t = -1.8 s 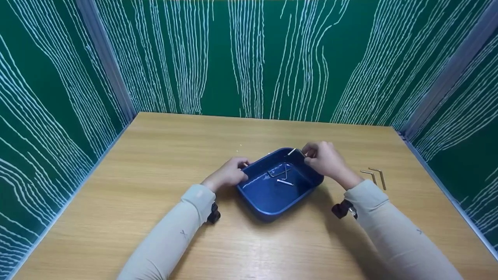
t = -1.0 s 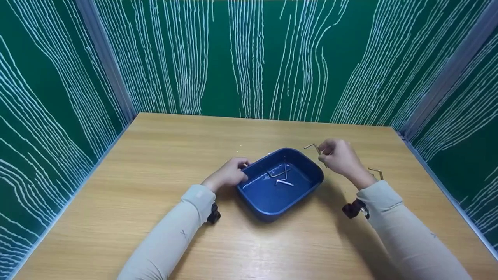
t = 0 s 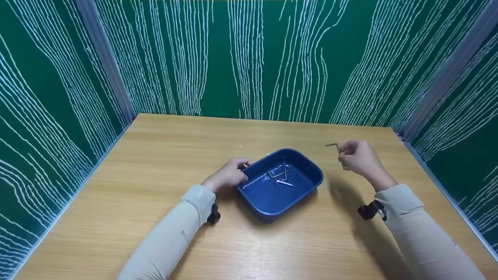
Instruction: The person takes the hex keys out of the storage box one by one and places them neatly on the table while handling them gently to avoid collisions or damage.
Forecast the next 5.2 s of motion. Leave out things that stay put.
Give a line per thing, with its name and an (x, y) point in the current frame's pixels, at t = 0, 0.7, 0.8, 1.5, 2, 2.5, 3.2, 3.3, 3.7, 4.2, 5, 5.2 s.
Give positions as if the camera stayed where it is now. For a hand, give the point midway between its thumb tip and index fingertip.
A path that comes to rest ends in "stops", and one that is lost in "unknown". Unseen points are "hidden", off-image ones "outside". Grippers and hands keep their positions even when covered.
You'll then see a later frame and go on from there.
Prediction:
long brass hex key: (338, 150) (349, 155) (351, 156) (363, 165) (364, 174) (364, 179) (365, 179) (366, 183) stops
right hand: (349, 154) (359, 160) (361, 160) (373, 169) (375, 180) (383, 186) (378, 182) (378, 177) (373, 164) (361, 157) (347, 153) (342, 153)

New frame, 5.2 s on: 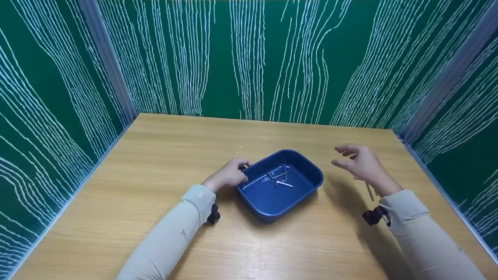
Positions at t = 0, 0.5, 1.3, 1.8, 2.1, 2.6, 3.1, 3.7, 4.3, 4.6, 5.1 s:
right hand: (343, 154) (334, 156) (318, 158) (308, 161) (302, 163) (294, 165) (290, 170) (289, 173) (289, 176) (290, 175) (291, 167)

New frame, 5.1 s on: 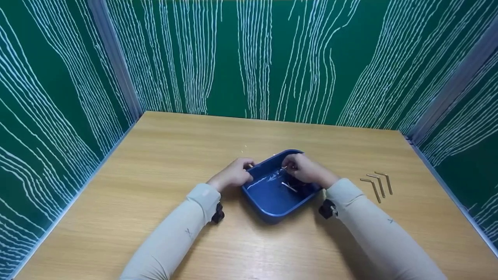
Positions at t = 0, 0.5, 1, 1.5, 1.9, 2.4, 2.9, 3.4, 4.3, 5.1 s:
brass hex key: (286, 168) (291, 165) (297, 156) (312, 152) (323, 152) (334, 152) (344, 154) (350, 160) (362, 178) (366, 189)
right hand: (296, 167) (300, 167) (308, 157) (321, 151) (331, 149) (341, 150) (350, 152) (357, 158) (370, 176) (375, 188)

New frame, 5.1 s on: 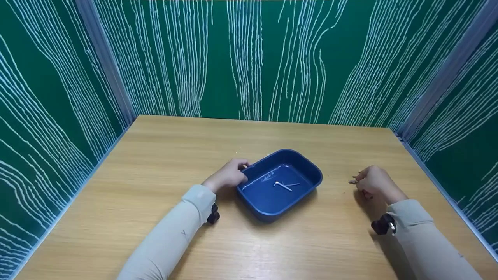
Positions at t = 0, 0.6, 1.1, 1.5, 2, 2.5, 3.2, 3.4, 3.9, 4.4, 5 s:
right hand: (367, 184) (366, 186) (366, 170) (361, 165) (352, 158) (343, 154) (330, 153) (326, 154) (317, 157) (310, 161) (298, 172)

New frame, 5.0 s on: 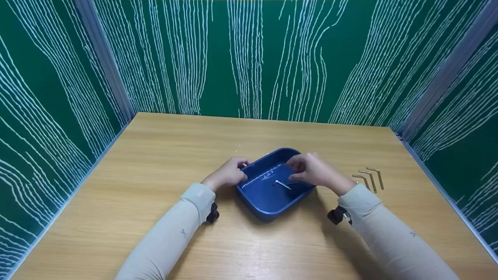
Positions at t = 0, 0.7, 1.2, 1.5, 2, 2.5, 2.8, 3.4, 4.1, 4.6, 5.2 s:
short silver hex key: (282, 184) (282, 184) (280, 183) (279, 183) (278, 184) (278, 182) (279, 179) (291, 168) (306, 163) (320, 161) (333, 165)
right hand: (298, 170) (292, 179) (290, 182) (288, 181) (285, 183) (287, 180) (288, 175) (299, 163) (314, 157) (328, 156) (341, 160)

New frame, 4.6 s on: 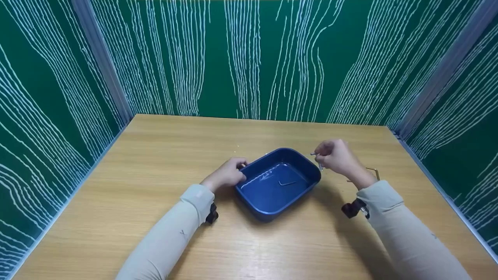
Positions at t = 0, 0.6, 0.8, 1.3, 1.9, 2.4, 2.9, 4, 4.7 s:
short silver hex key: (318, 160) (331, 164) (335, 166) (344, 175) (350, 185) (352, 190) stops
right hand: (326, 155) (339, 159) (343, 163) (351, 173) (356, 182) (360, 188) (360, 182) (335, 160) (317, 162)

